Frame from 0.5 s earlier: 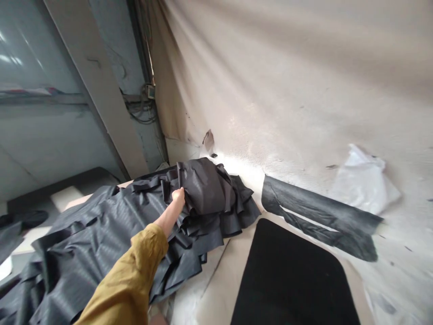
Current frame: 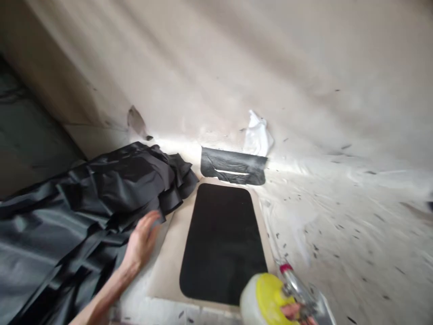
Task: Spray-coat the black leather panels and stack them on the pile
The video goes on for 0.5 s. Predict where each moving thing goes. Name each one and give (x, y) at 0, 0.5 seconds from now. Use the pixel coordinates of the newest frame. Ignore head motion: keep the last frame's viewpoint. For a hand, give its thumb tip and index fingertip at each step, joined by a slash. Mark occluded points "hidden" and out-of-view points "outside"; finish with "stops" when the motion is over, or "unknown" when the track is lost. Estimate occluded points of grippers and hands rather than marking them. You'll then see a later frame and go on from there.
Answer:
left hand: (161, 225)/(163, 218) outside/(257, 309)

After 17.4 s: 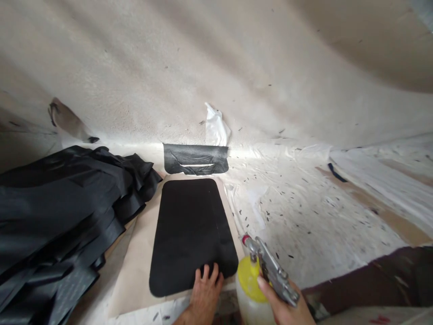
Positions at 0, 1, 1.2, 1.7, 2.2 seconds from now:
spray gun with yellow-lidded cup: (262, 278) hidden hidden hidden (280, 310)
left hand: (216, 289)/(224, 275) (217, 297)/(223, 275) (217, 307)/(225, 276) (219, 310)/(228, 279) (219, 312)/(228, 279)

